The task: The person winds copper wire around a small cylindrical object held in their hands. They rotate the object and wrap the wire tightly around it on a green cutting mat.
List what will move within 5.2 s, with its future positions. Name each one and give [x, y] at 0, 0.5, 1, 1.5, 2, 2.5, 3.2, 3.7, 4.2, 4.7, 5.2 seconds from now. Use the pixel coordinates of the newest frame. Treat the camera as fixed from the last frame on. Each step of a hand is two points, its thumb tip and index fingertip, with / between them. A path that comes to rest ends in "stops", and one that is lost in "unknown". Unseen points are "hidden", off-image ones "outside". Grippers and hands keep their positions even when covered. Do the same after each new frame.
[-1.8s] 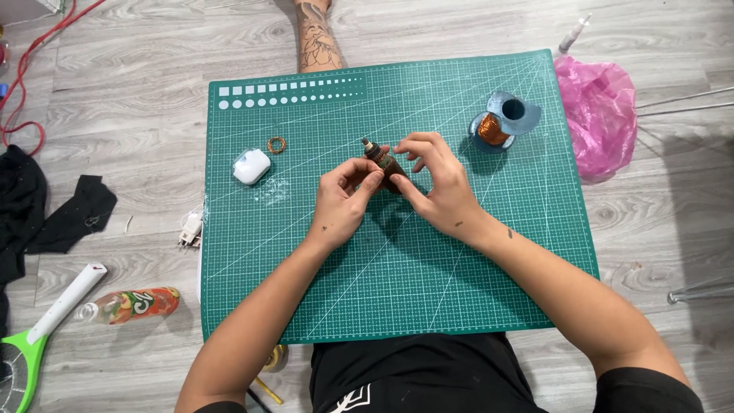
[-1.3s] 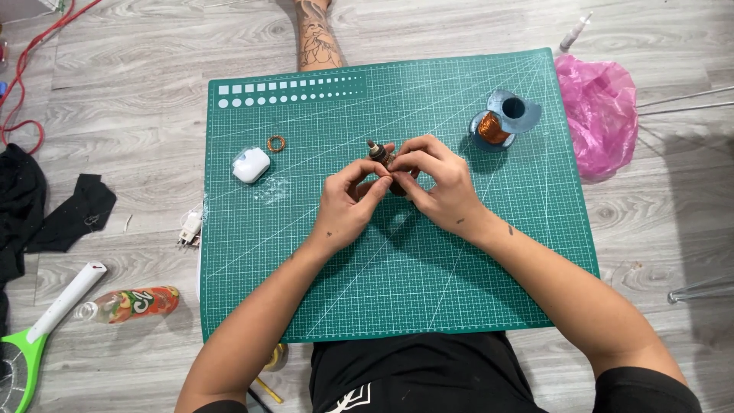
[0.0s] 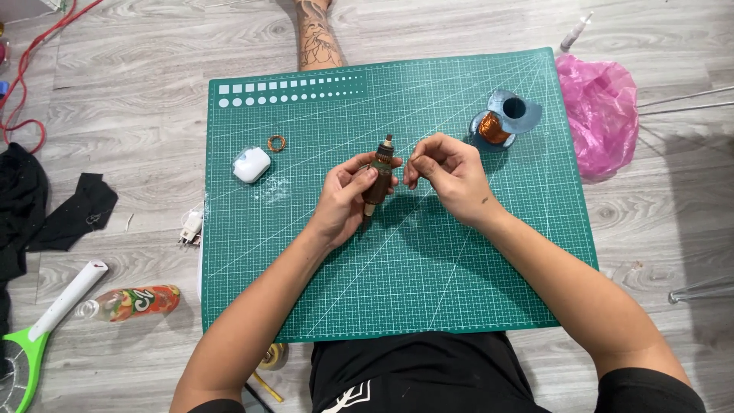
dark brown cylindrical tool: [378, 178] [377, 177] [382, 181] [377, 181] [373, 195] [365, 188] [368, 184] [366, 184] [369, 188] [368, 191] [377, 202]
left hand: [375, 169]/[383, 154] [378, 168]/[380, 154] [388, 185]/[389, 168] [388, 183]/[381, 168] [382, 178]/[388, 179] [366, 164]/[384, 167] [360, 157]/[383, 162] [382, 167]/[386, 179] [385, 170]/[389, 183] [367, 164]/[385, 177] [389, 200]/[400, 196]
right hand: [415, 156]/[415, 158] [415, 160]/[411, 159] [402, 178]/[419, 188] [402, 175]/[412, 194] [397, 180]/[436, 209] [405, 180]/[437, 210] [427, 141]/[396, 133] [396, 185]/[417, 202] [393, 187]/[422, 214] [401, 178]/[425, 214] [405, 194]/[422, 201]

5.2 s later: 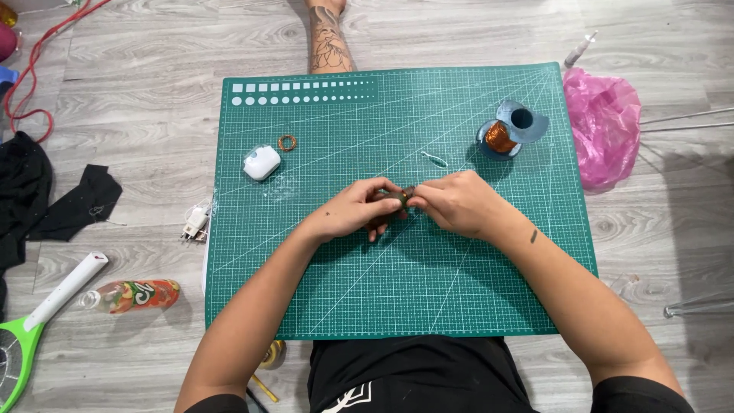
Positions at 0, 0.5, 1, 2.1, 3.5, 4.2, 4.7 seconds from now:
dark brown cylindrical tool: [383, 203] [387, 213] [392, 222] [395, 222] [372, 186] [382, 192] [378, 191]
left hand: [396, 202]/[405, 198] [406, 220]/[416, 213] [403, 234]/[402, 191] [401, 239]/[401, 199] [376, 175]/[378, 167] [385, 179]/[389, 173] [388, 181]/[386, 174]
right hand: [412, 196]/[428, 204] [406, 194]/[410, 210] [410, 194]/[412, 208] [416, 209]/[409, 201] [421, 177]/[418, 157] [408, 190]/[417, 182] [408, 193]/[422, 189]

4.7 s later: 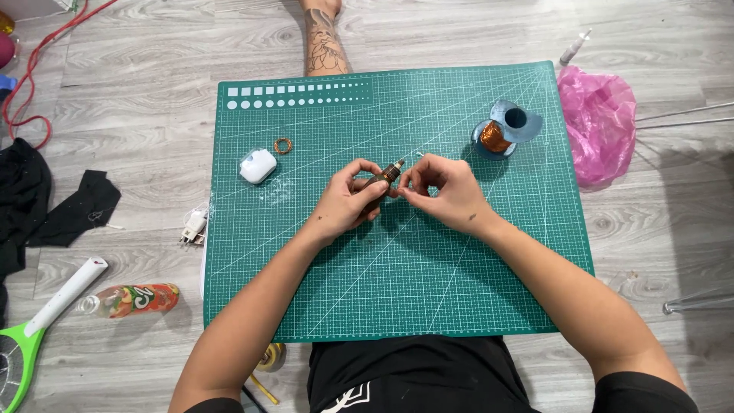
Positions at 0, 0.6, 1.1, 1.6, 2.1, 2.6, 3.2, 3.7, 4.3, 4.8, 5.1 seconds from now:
dark brown cylindrical tool: [374, 192] [376, 197] [381, 204] stops
left hand: [384, 182]/[382, 175] [380, 180]/[382, 179] [398, 211]/[389, 195] [394, 220]/[391, 197] [392, 217]/[392, 192] [397, 223]/[386, 202] [397, 220]/[384, 205] [391, 214]/[384, 197] [386, 210]/[378, 199] stops
right hand: [404, 194]/[417, 189] [406, 191]/[414, 195] [399, 191]/[407, 201] [397, 200]/[408, 204] [403, 201]/[410, 205] [403, 209]/[409, 208] [404, 207]/[405, 204] [401, 208]/[402, 201] [399, 204]/[405, 202] stops

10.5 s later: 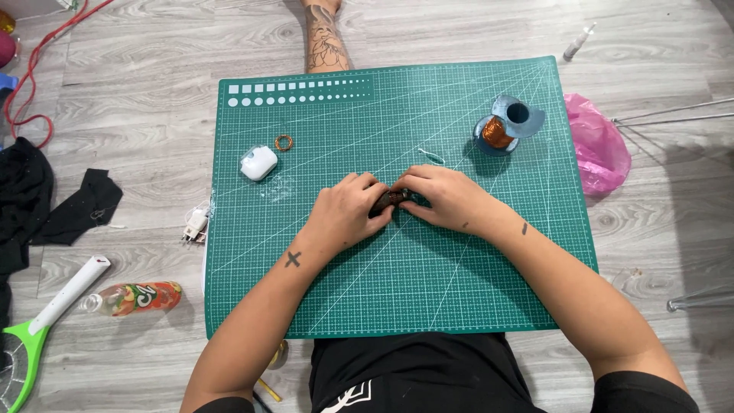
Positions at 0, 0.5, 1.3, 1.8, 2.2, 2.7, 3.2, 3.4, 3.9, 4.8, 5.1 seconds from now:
left hand: [388, 207]/[383, 190] [387, 210]/[382, 190] [384, 210]/[384, 192] [387, 212]/[383, 192] [386, 210]/[380, 184] [334, 167]/[357, 197] [388, 229]/[382, 193] [386, 224]/[380, 194] [382, 206]/[379, 193] [380, 210]/[383, 200] [376, 203]/[381, 198]
right hand: [404, 206]/[400, 190] [401, 206]/[397, 191] [397, 200]/[398, 197] [397, 202]/[398, 193] [400, 206]/[395, 188] [421, 173]/[434, 206] [393, 218]/[392, 194] [395, 215]/[391, 195] [393, 197]/[390, 189] [400, 208]/[391, 195] [413, 189]/[408, 185]

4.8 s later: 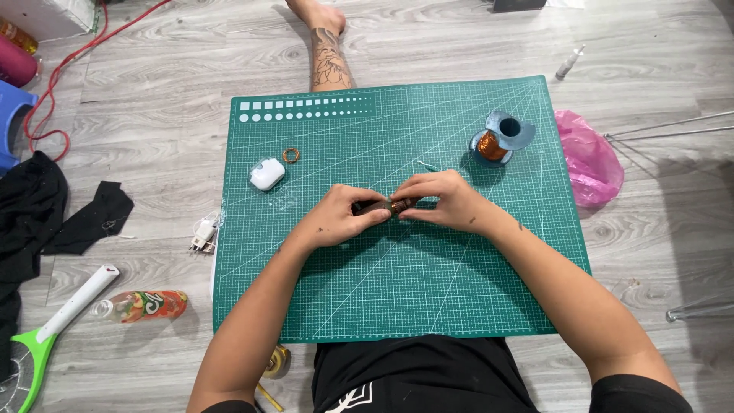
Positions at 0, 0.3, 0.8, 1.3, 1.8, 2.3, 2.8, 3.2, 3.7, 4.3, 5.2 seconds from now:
dark brown cylindrical tool: [374, 209] [372, 207] [368, 203] [365, 226] [373, 234] [342, 187] [335, 180] [320, 173] [330, 180] [360, 194] [374, 211]
left hand: [383, 214]/[387, 207] [379, 209]/[385, 204] [371, 187]/[371, 214] [373, 210]/[381, 230] [387, 222]/[385, 243] [363, 182]/[364, 176] [337, 155]/[347, 165] [320, 147]/[334, 155] [339, 156]/[348, 163] [383, 183]/[375, 184] [385, 212]/[386, 199]
right hand: [402, 213]/[394, 201] [414, 196]/[409, 191] [409, 198]/[406, 197] [411, 197]/[410, 195] [416, 182]/[414, 180] [437, 161]/[436, 160] [429, 163]/[420, 161] [428, 169]/[426, 152] [434, 186]/[408, 141] [405, 265]/[390, 250] [404, 195]/[399, 192]

